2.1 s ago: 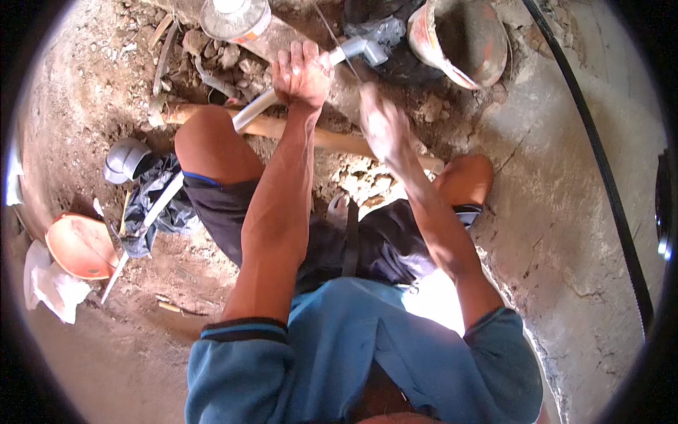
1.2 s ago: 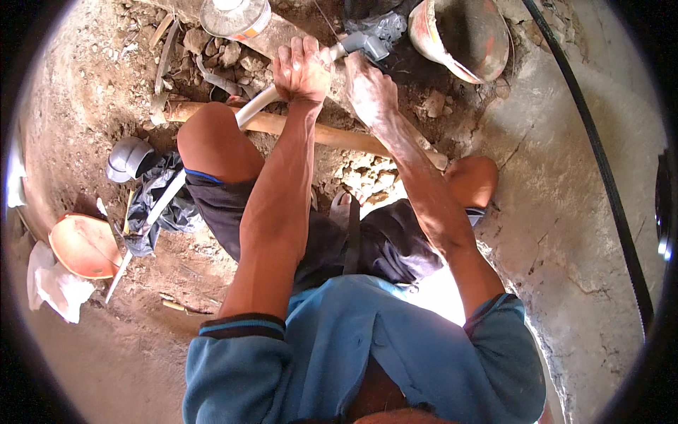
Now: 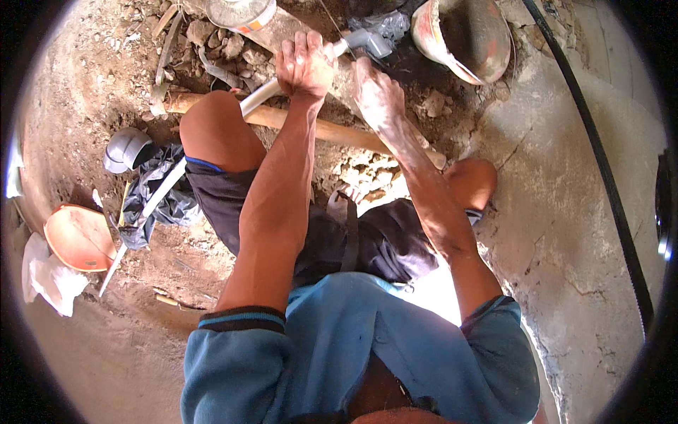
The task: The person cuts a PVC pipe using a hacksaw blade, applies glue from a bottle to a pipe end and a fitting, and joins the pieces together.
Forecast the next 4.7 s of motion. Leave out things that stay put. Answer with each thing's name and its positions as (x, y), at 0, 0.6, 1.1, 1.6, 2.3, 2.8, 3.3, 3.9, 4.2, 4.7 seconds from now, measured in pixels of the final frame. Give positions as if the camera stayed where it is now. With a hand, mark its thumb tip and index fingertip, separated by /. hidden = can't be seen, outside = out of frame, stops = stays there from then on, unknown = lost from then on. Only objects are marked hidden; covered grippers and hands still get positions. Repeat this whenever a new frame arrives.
long white PVC pipe: (249, 104) (245, 109) (247, 105) (246, 105) (249, 104) (252, 104) (254, 100) (243, 112) (241, 113) (238, 116)
hacksaw blade: (338, 32) (347, 45) (337, 24) (339, 34) (348, 47) (354, 56) (338, 29) (354, 65) (349, 60) (352, 67)
right hand: (362, 83)/(365, 78) (368, 99)/(373, 93) (359, 75)/(366, 75) (360, 81)/(364, 77) (347, 55)/(357, 49) (373, 108)/(373, 95) (364, 89)/(364, 82) (376, 122)/(378, 108) (369, 113)/(371, 98) (379, 124)/(378, 110)

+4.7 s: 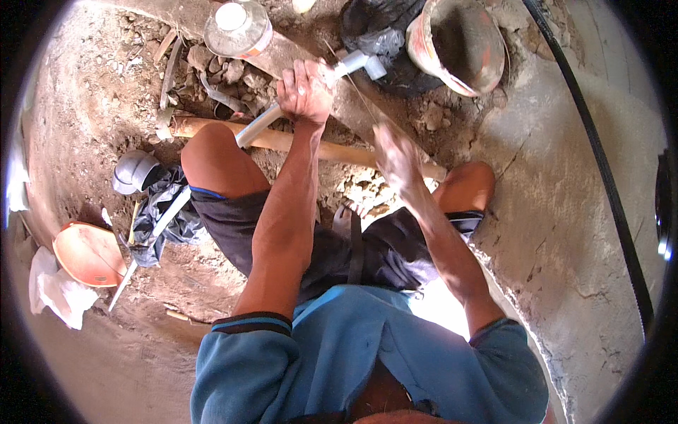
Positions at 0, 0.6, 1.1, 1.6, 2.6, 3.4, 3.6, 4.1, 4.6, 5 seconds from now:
long white PVC pipe: (246, 136) (247, 132) (242, 136) (236, 133) (245, 119) (241, 122) (238, 128) (243, 124) (240, 124) (236, 129)
grey PVC elbow fitting: (364, 61) (366, 59) (364, 60) (362, 46) (370, 43) (363, 45) (359, 45) (367, 47) (362, 45) (361, 45)
hacksaw blade: (354, 85) (340, 56) (358, 92) (357, 85) (350, 57) (344, 60) (354, 79) (346, 55) (355, 82) (357, 83)
left hand: (322, 66)/(312, 74) (326, 63)/(314, 71) (324, 59)/(312, 70) (322, 48)/(308, 56) (327, 47)/(316, 48) (320, 55)/(310, 51) (319, 55)/(308, 53) (324, 52)/(316, 52) (317, 52)/(308, 54) (318, 55)/(309, 58)
right hand: (382, 140)/(380, 127) (366, 111)/(369, 103) (376, 133)/(379, 128) (377, 139)/(379, 128) (359, 82)/(360, 76) (359, 89)/(357, 75) (369, 115)/(368, 104) (356, 78)/(358, 71) (369, 118)/(370, 113) (372, 114)/(370, 97)

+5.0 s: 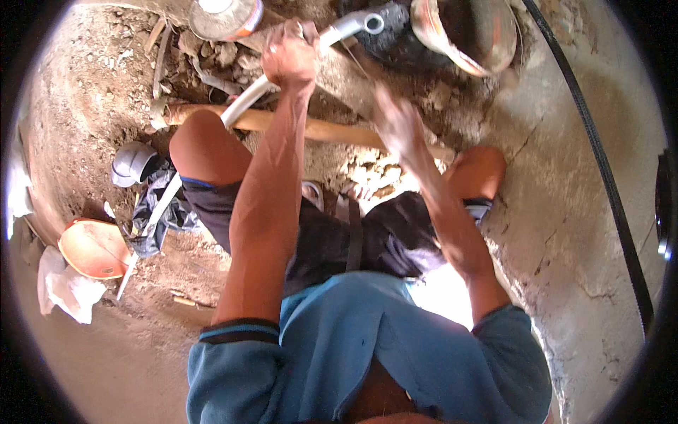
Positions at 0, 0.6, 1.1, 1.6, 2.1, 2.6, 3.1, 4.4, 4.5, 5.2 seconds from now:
long white PVC pipe: (231, 114) (236, 110) (230, 117) (178, 187) (179, 196) (175, 199) (173, 204) (175, 146) stops
grey PVC elbow fitting: (361, 22) (370, 29) (352, 43) (352, 37) (352, 37) (364, 28) (377, 19) (359, 75) (360, 77) (384, 100)
hacksaw blade: (357, 61) (346, 37) (359, 48) (432, 72) (427, 68) (434, 75) (443, 71) hidden hidden hidden
left hand: (314, 34)/(304, 38) (317, 30)/(309, 35) (314, 29)/(303, 32) (355, 33)/(336, 12) (350, 15)/(330, 14) (353, 39)/(339, 13) (368, 35)/(367, 7) (378, 91)/(369, 72) (381, 92)/(373, 74) (376, 115)/(391, 98)
right hand: (374, 94)/(372, 77) (360, 71)/(365, 70) (392, 96)/(391, 100) (422, 111)/(422, 107) (408, 115)/(419, 100) (425, 108)/(425, 101) (434, 116)/(436, 109) (401, 97)/(389, 74) (406, 96)/(385, 76) (403, 105)/(387, 87)

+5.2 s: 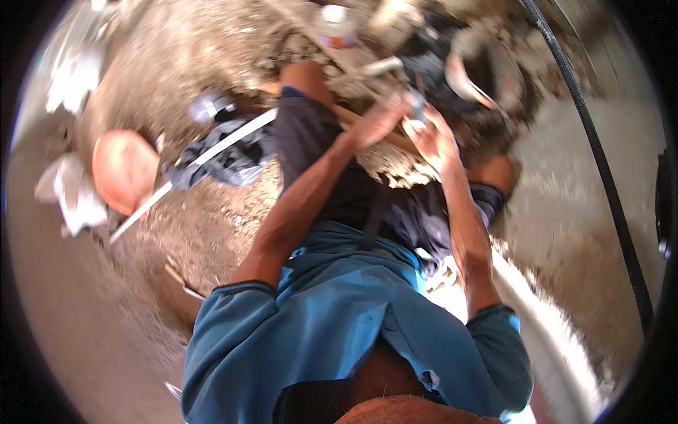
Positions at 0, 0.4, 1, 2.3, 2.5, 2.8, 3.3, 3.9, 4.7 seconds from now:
long white PVC pipe: (235, 136) (235, 136) (235, 136) (235, 136) (235, 136) (235, 136) (233, 133) (336, 80) (212, 153)
grey PVC elbow fitting: (416, 108) (427, 105) (421, 103) (430, 105) (434, 105) (431, 105) (460, 111) (465, 122) (471, 126)
left hand: (410, 107)/(421, 104) (416, 128)/(418, 111) (407, 112)/(404, 105) (413, 111)/(413, 106) (410, 108)/(410, 103) (409, 108)/(411, 105) (396, 73)/(384, 63) (391, 71)/(391, 66) (398, 78)/(389, 66)
right hand: (428, 112)/(420, 103) (437, 114)/(430, 111) (423, 111)/(422, 105) (434, 114)/(432, 111) (437, 111)/(436, 107) (431, 114)/(434, 108) (463, 117)/(460, 112) (469, 127)/(468, 121) (475, 132)/(473, 127)

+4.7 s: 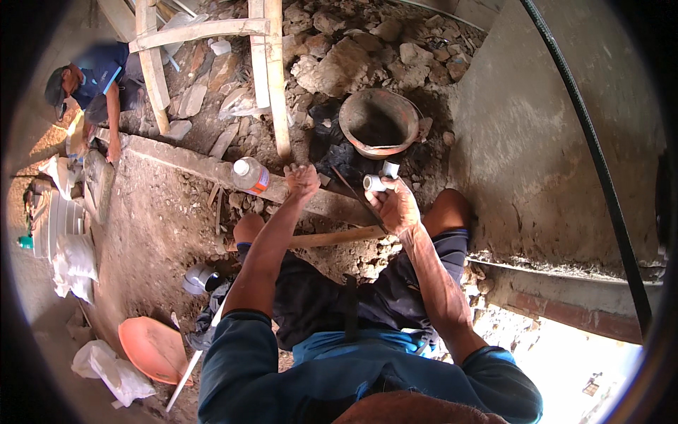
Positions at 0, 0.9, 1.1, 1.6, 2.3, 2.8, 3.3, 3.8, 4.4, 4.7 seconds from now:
long white PVC pipe: (218, 316) (224, 298) (228, 294) (233, 288) (235, 280) (230, 288) (228, 291) stops
grey PVC elbow fitting: (382, 178) (372, 180) (376, 181) (374, 182) (341, 188) (255, 199) (264, 192) (261, 193) (270, 185) (269, 192)
left hand: (319, 176)/(306, 172) (295, 165)/(285, 161) (312, 166)/(297, 159) (306, 163)/(305, 173) (333, 194)/(349, 192) (245, 200)/(256, 192) (256, 194)/(269, 186) (251, 195)/(265, 191) (261, 187)/(276, 182) (258, 193)/(273, 189)
right hand: (387, 181)/(385, 177) (378, 180)/(372, 178) (381, 180)/(374, 177) (379, 180)/(374, 180) (345, 192)/(344, 197) (308, 169)/(310, 167) (312, 169)/(317, 173) (308, 168)/(314, 168) (321, 177)/(319, 166) (309, 175)/(309, 171)

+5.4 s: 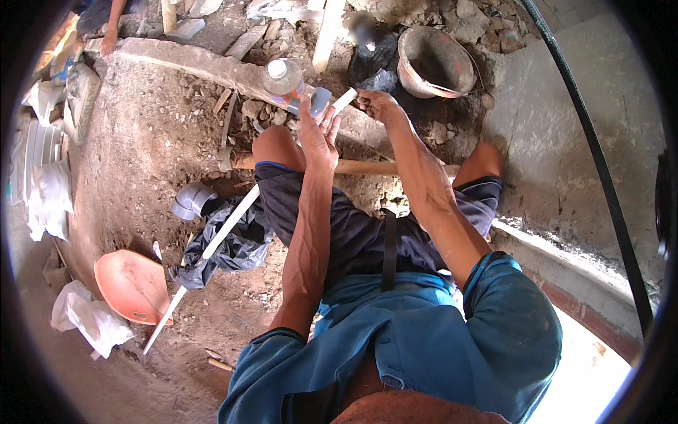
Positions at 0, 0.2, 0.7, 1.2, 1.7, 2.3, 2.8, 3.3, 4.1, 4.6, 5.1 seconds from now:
long white PVC pipe: (238, 214) (234, 216) (233, 217) (250, 203) (236, 214) stops
grey PVC elbow fitting: (312, 103) (307, 103) (305, 104) (333, 96) (314, 100) (242, 114) (247, 94) (247, 90) (269, 77) (247, 85) (239, 92)
white glue cap with applicator: (278, 69) (278, 69) (278, 69) (278, 69) (278, 69) (278, 69) (270, 72) (316, 43) (311, 52) (317, 42) (275, 68)
left hand: (303, 100)/(315, 100) (298, 102)/(309, 101) (294, 102)/(309, 102) (322, 95)/(336, 94) (304, 98)/(313, 101) (240, 111)/(244, 104) (244, 93)/(240, 92) (238, 91)/(248, 89) (261, 82)/(257, 81) (239, 89)/(244, 90) (229, 98)/(236, 96)
right hand: (357, 87)/(356, 95) (358, 96)/(354, 95) (345, 93)/(352, 94) (371, 82)/(372, 87) (374, 99)/(374, 100) (337, 79)/(350, 83) (269, 80)/(276, 64) (317, 45)/(320, 37) (314, 68)/(322, 50) (318, 47)/(326, 29) (278, 75)/(274, 62)

